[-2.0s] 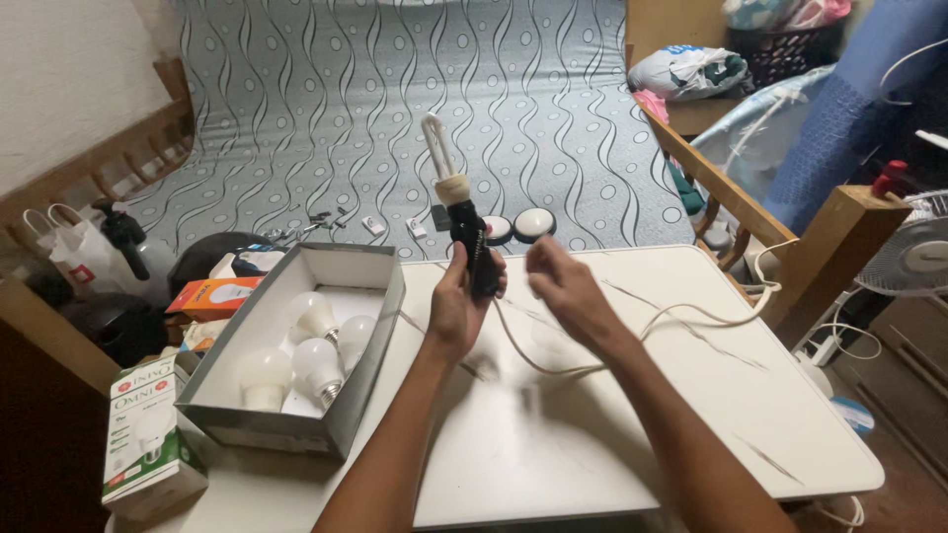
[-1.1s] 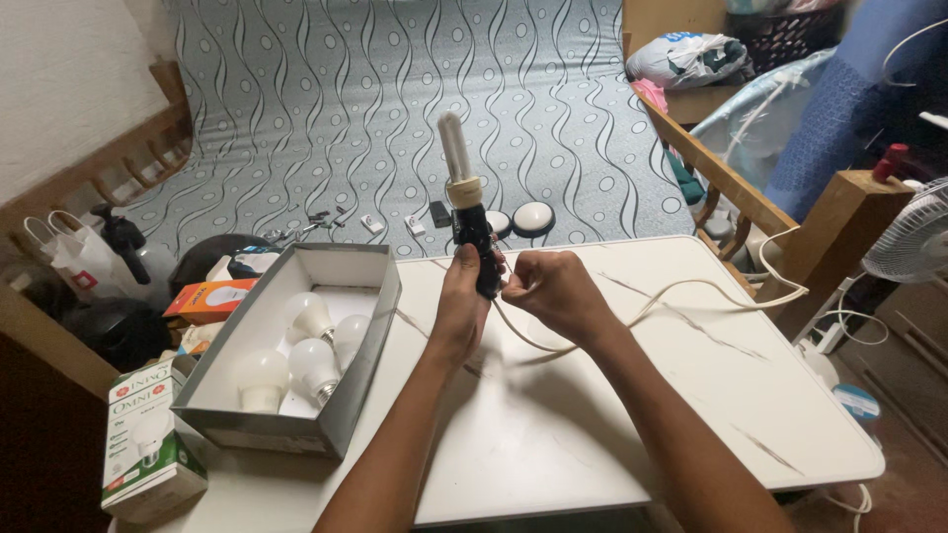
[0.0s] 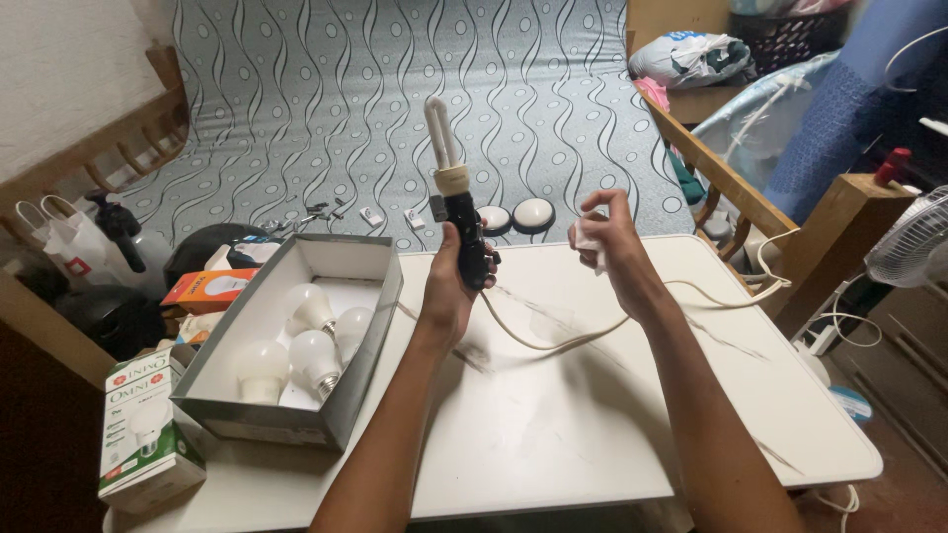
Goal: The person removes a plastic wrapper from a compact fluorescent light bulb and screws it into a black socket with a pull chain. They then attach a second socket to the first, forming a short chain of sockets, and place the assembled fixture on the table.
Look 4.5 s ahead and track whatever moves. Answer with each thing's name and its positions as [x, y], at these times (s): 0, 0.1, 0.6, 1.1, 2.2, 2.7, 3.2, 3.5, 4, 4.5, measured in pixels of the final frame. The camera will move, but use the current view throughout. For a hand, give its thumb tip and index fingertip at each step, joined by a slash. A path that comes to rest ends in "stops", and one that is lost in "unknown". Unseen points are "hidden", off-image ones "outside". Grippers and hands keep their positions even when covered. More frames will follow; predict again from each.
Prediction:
compact fluorescent bulb with black pull-chain socket: [452, 181] [458, 178] [484, 182] [490, 184] [579, 196] [579, 194] [585, 191] [592, 187] [586, 187] [594, 182]
black socket with cream cord: [471, 266] [474, 266] [485, 280] [491, 280] [514, 263] [516, 266] [525, 263] [523, 259] [531, 260] [538, 258]
crumpled white tissue: [588, 240] [584, 238] [483, 271] [498, 268] [578, 245] [581, 245] [586, 243] [592, 239] [588, 238] [597, 234]
left hand: [445, 223]/[486, 223] [439, 230]/[487, 223] [466, 234]/[495, 240] [464, 235]/[496, 236] [540, 267]/[529, 235] [539, 269]/[539, 262] [545, 283]/[520, 249] [535, 266]/[534, 247] [530, 261]/[533, 247] [529, 257]/[540, 254]
right hand: [583, 224]/[588, 207] [589, 220]/[595, 210] [499, 277]/[487, 264] [520, 276]/[505, 268] [541, 241]/[535, 217] [546, 243]/[535, 221] [552, 236]/[543, 216] [558, 231]/[547, 211] [558, 231]/[545, 214] [569, 219]/[553, 215]

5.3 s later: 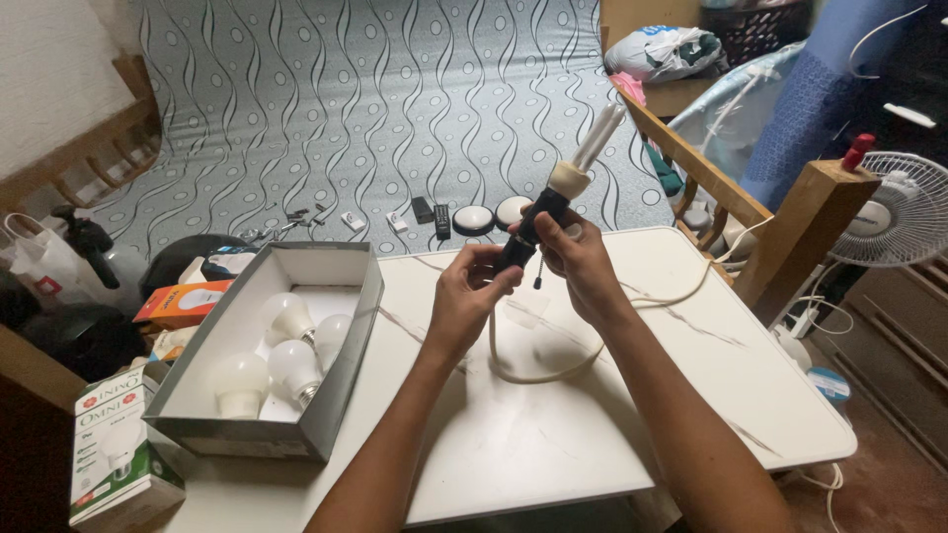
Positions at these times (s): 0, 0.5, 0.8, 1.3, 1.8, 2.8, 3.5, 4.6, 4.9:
compact fluorescent bulb with black pull-chain socket: [567, 181] [569, 181] [568, 183] [565, 179] [508, 156] [441, 155] [470, 166] [464, 167] [507, 150]
black socket with cream cord: [512, 258] [514, 258] [516, 260] [516, 264] [491, 250] [449, 248] [463, 256] stops
crumpled white tissue: [572, 230] [574, 230] [574, 233] [572, 230] [539, 204] hidden [507, 213] [499, 225] [528, 209]
left hand: [517, 272]/[506, 255] [516, 270]/[512, 257] [513, 267]/[514, 247] [506, 262]/[524, 268] [494, 258]/[497, 244] [463, 246]/[464, 226] [477, 244]/[476, 242] [481, 247]/[476, 238] [481, 247]/[476, 230]
right hand: [544, 218]/[528, 216] [544, 216]/[528, 217] [544, 217]/[527, 219] [542, 220]/[524, 212] [500, 201]/[495, 194] [463, 194]/[442, 173] [474, 217]/[485, 173] [455, 232]/[470, 180] [484, 203]/[487, 173]

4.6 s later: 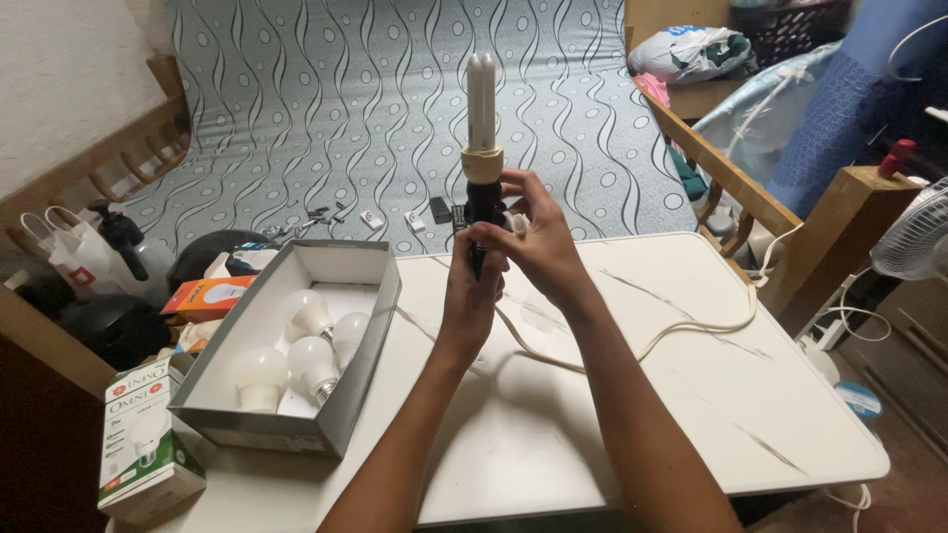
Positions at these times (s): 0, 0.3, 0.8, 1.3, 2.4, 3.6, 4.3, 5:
compact fluorescent bulb with black pull-chain socket: [483, 166] [526, 148] [552, 171] [558, 170] [546, 163] [516, 173] [548, 203] [481, 233]
black socket with cream cord: [480, 256] [483, 255] [462, 245] [491, 251] [440, 247] [435, 246] [478, 308] [472, 319]
crumpled white tissue: [517, 224] [546, 208] [554, 220] [561, 218] hidden [538, 212] hidden hidden
left hand: [499, 246]/[494, 236] [499, 245]/[494, 229] [479, 254]/[470, 214] [516, 264]/[490, 230] [492, 253]/[466, 243] [462, 235]/[458, 238] [489, 299]/[466, 318] [492, 252]/[492, 261]
right hand: [472, 230]/[488, 179] [502, 202]/[505, 172] [562, 175]/[541, 175] [569, 175]/[542, 173] [531, 191]/[521, 182] [506, 209]/[497, 185] [555, 217]/[528, 217] [514, 233]/[498, 259]

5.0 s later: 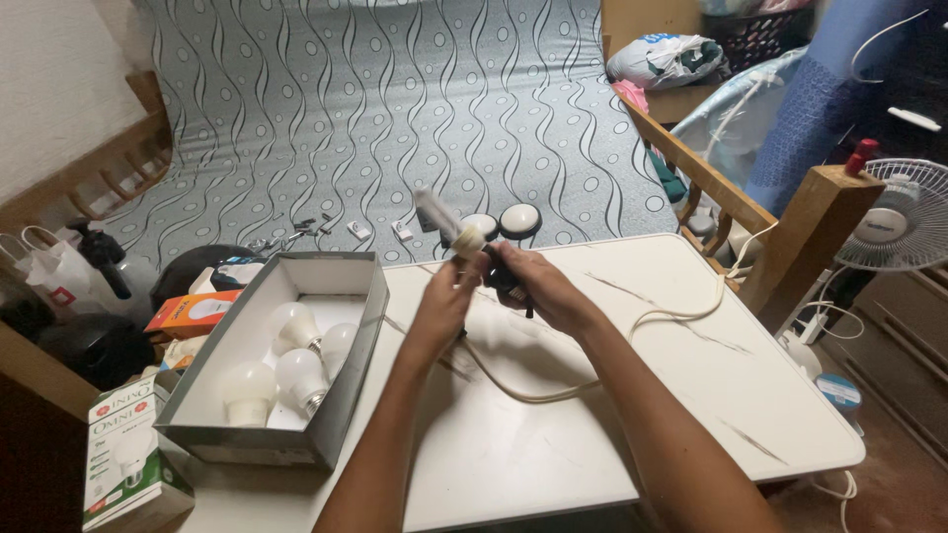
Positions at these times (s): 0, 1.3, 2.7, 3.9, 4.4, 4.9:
compact fluorescent bulb with black pull-chain socket: [470, 240] [422, 249] [399, 243] [415, 246] stops
crumpled white tissue: hidden [483, 243] [469, 260] [531, 266] hidden hidden
left hand: [481, 258]/[482, 267] [454, 245]/[466, 237] [425, 237]/[446, 225] [443, 238]/[474, 241] stops
right hand: [502, 239]/[487, 265] [488, 241]/[488, 238] [469, 272]/[463, 273] [529, 257]/[531, 259] [542, 321]/[528, 304] [475, 301]/[499, 281]

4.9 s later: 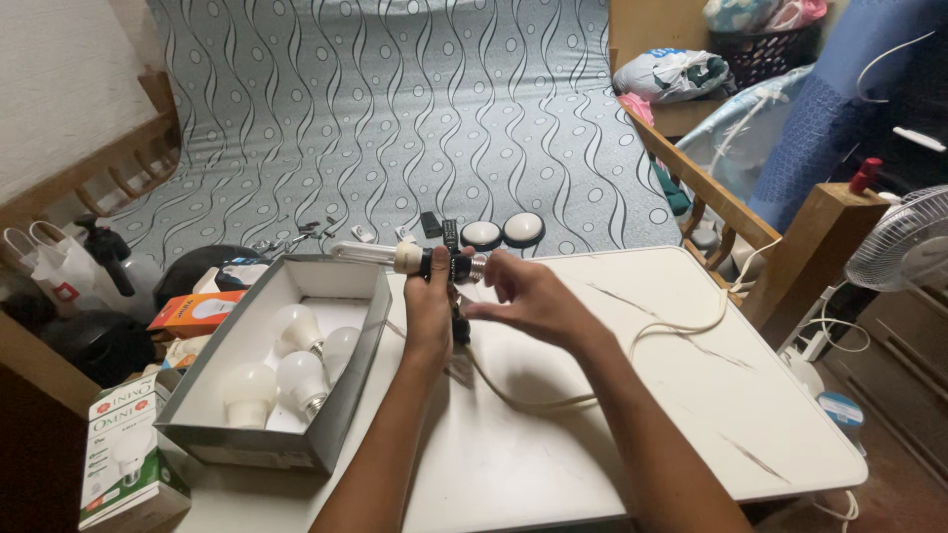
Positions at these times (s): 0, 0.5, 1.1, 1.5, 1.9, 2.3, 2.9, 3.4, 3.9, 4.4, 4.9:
compact fluorescent bulb with black pull-chain socket: [410, 259] [412, 263] [397, 266] [409, 259] [431, 249] [434, 249] [435, 247] [416, 250] stops
small white tissue piece: hidden hidden [456, 278] [471, 265] hidden hidden hidden [509, 268] [489, 285] [495, 280] [500, 288]
left hand: [440, 248]/[467, 253] [442, 254]/[457, 258] [421, 253]/[447, 260] [430, 253]/[459, 262] [460, 258]/[471, 248] [464, 261]/[474, 244] [461, 257]/[478, 248] [431, 247]/[469, 247] [433, 249]/[464, 245] [436, 248]/[481, 250] [432, 248]/[471, 252]
right hand: [473, 311]/[497, 292] [518, 260]/[520, 246] [466, 286]/[460, 254] [471, 274]/[472, 252] [502, 251]/[494, 272] [502, 249]/[492, 271] [498, 254]/[484, 293] [515, 258]/[469, 279] [480, 310]/[473, 283] [483, 306]/[482, 264] [507, 288]/[484, 259]

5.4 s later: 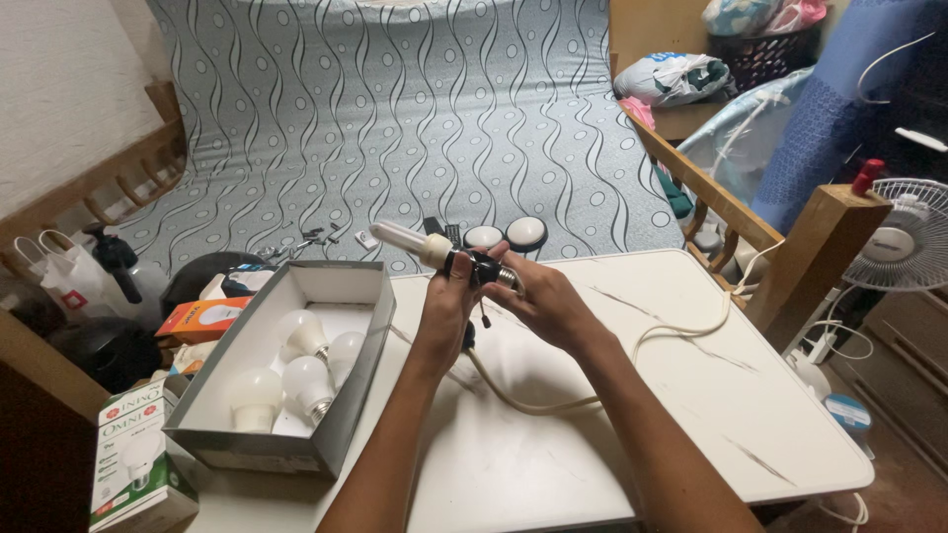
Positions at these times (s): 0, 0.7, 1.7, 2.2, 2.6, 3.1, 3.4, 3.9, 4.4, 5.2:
compact fluorescent bulb with black pull-chain socket: [438, 252] [447, 262] [443, 266] [462, 259] [467, 264] [447, 260] [445, 267] [442, 267] [445, 260] [376, 249]
black socket with cream cord: [468, 335] [468, 335] [468, 335] [468, 335] [468, 335] [468, 335] [468, 335] [468, 335] [468, 335] [465, 309]
left hand: [457, 254]/[489, 250] [485, 267]/[500, 255] [460, 258]/[467, 259] [498, 276]/[472, 237] [496, 284]/[486, 249] [471, 261]/[476, 239] [482, 264]/[484, 245] [479, 257]/[487, 246] [485, 264]/[491, 250] [387, 238]/[407, 243]
right hand: [489, 292]/[490, 255] [516, 246]/[491, 272] [518, 250]/[513, 289] [534, 240]/[522, 275] [535, 237]/[521, 273] [520, 242]/[501, 273] [522, 245]/[513, 285] [514, 252]/[492, 265] [506, 256]/[505, 283] [459, 333]/[472, 307]

